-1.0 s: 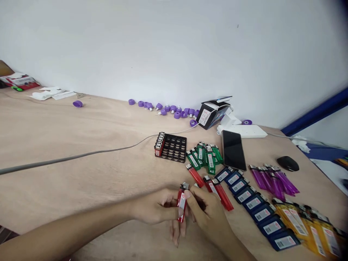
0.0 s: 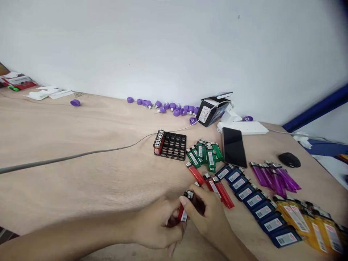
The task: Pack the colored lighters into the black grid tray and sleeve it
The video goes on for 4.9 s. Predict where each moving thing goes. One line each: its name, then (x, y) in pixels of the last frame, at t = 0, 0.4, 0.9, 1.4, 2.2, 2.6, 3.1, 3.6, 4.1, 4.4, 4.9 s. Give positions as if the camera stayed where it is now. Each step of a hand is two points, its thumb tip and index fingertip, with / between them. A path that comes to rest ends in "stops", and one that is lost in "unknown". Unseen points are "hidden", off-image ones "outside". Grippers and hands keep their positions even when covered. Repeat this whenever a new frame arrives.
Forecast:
red lighter: (185, 208) (188, 208) (185, 136) (165, 131) (163, 132) (161, 134) (162, 133) hidden hidden hidden hidden
red lighter: hidden hidden (205, 196) (205, 196) (205, 196) (205, 196) (205, 196) (201, 194) (192, 201) (194, 198) (185, 197)
left hand: (181, 234)/(190, 226) (194, 233)/(190, 229) (161, 164)/(154, 143) (163, 162)/(155, 133) (164, 160)/(158, 132) (164, 161)/(157, 131) (163, 160)/(156, 134) (167, 168)/(157, 146) (159, 155)/(155, 134) (158, 153)/(153, 133) (190, 207)/(185, 205)
right hand: (181, 196)/(195, 210) (184, 198)/(187, 203) (188, 129)/(190, 137) (166, 128)/(167, 132) (163, 128)/(164, 132) (167, 134)/(164, 137) (181, 141)/(177, 143) (197, 194)/(198, 188) (188, 198)/(188, 196) (188, 197)/(190, 200) (184, 190)/(185, 195)

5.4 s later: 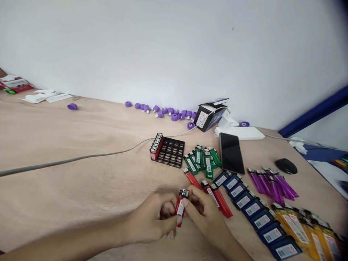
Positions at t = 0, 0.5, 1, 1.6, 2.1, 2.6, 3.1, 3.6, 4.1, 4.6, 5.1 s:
red lighter: (181, 208) (180, 208) (181, 211) (179, 206) (181, 209) (180, 203) (175, 138) (163, 134) (161, 136) stops
left hand: (188, 223)/(179, 219) (189, 218)/(180, 218) (188, 221)/(191, 220) (188, 220)/(180, 218) (189, 223)/(176, 227) (177, 193)/(168, 206) (156, 160)/(154, 145) (154, 160)/(157, 153) (154, 160)/(158, 152) (155, 160)/(158, 149) (154, 158)/(152, 144)
right hand: (180, 197)/(184, 207) (183, 194)/(184, 205) (183, 198)/(190, 211) (185, 198)/(181, 192) (177, 206)/(187, 215) (181, 199)/(186, 202) (177, 134)/(177, 138) (164, 130)/(163, 133) (163, 132)/(161, 134) (166, 136)/(159, 136) (192, 166)/(187, 166)

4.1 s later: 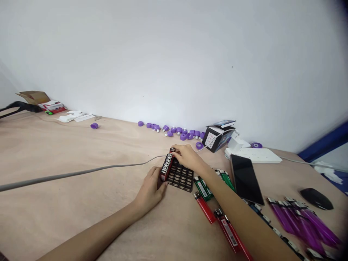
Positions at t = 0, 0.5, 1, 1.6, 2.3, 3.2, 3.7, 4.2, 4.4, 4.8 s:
red lighter: (205, 207) (205, 207) (205, 207) (192, 217) (182, 231) (185, 236) (193, 229) (193, 230) (194, 230) (188, 154)
left hand: (164, 181)/(167, 172) (164, 181)/(167, 170) (164, 179)/(162, 164) (175, 210)/(181, 198) (188, 218)/(182, 238) (185, 220)/(180, 241) (192, 247)/(198, 257) (190, 253)/(192, 253) (188, 252)/(189, 255) (164, 187)/(161, 186)
right hand: (173, 152)/(170, 154) (175, 157)/(168, 156) (203, 191)/(197, 190) (201, 224)/(198, 230) (188, 246)/(183, 248) (187, 246)/(189, 253) (188, 232)/(191, 239) (189, 247)/(189, 236) (191, 240)/(192, 237) (186, 157)/(188, 160)

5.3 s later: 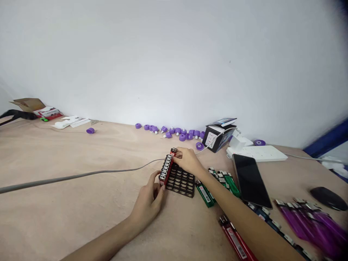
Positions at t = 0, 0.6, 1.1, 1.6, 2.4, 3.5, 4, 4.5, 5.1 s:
red lighter: (234, 239) (234, 239) (234, 239) (234, 239) (229, 229) outside outside (197, 260) (202, 220)
left hand: (165, 185)/(163, 172) (166, 187)/(165, 172) (166, 189)/(165, 172) (167, 189)/(164, 172) (167, 192)/(167, 177) outside outside outside (180, 224)/(176, 231)
right hand: (172, 157)/(173, 158) (174, 159)/(172, 159) (175, 159)/(174, 160) (179, 159)/(169, 154) (226, 225)/(225, 221) (205, 243)/(205, 254) (202, 253)/(202, 258) (201, 248)/outside (200, 216)/(201, 215)

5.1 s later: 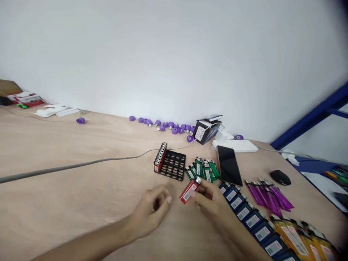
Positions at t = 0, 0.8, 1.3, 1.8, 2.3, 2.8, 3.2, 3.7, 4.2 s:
red lighter: (190, 191) (168, 144) (168, 144) (164, 144) (165, 146) (165, 146) (165, 146) (164, 145) hidden
left hand: (172, 196)/(169, 202) (156, 171)/(162, 157) (158, 172)/(156, 149) (158, 174)/(158, 147) (159, 174)/(163, 156) (158, 171)/(164, 157) (159, 170)/(163, 156) (156, 171)/(163, 158) (163, 216)/(171, 191)
right hand: (188, 188)/(189, 190) (168, 143)/(167, 144) (168, 144)/(169, 145) (167, 145)/(164, 146) (170, 148)/(165, 149) (172, 149)/(163, 148) (172, 149)/(163, 148) (202, 172)/(195, 169) (224, 219)/(222, 207)

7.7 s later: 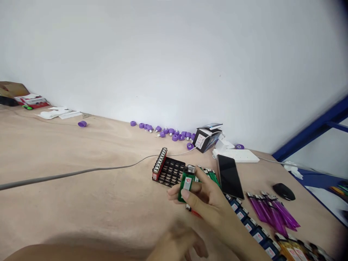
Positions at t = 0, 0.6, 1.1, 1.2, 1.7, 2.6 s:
green lighter: (186, 185) (190, 211) (191, 212) (191, 212) (184, 190) (166, 174)
right hand: (181, 188)/(178, 174) (183, 192)/(185, 205) (198, 192)/(181, 184) (200, 194)/(182, 181) (182, 180)/(178, 178) (162, 175)/(162, 156)

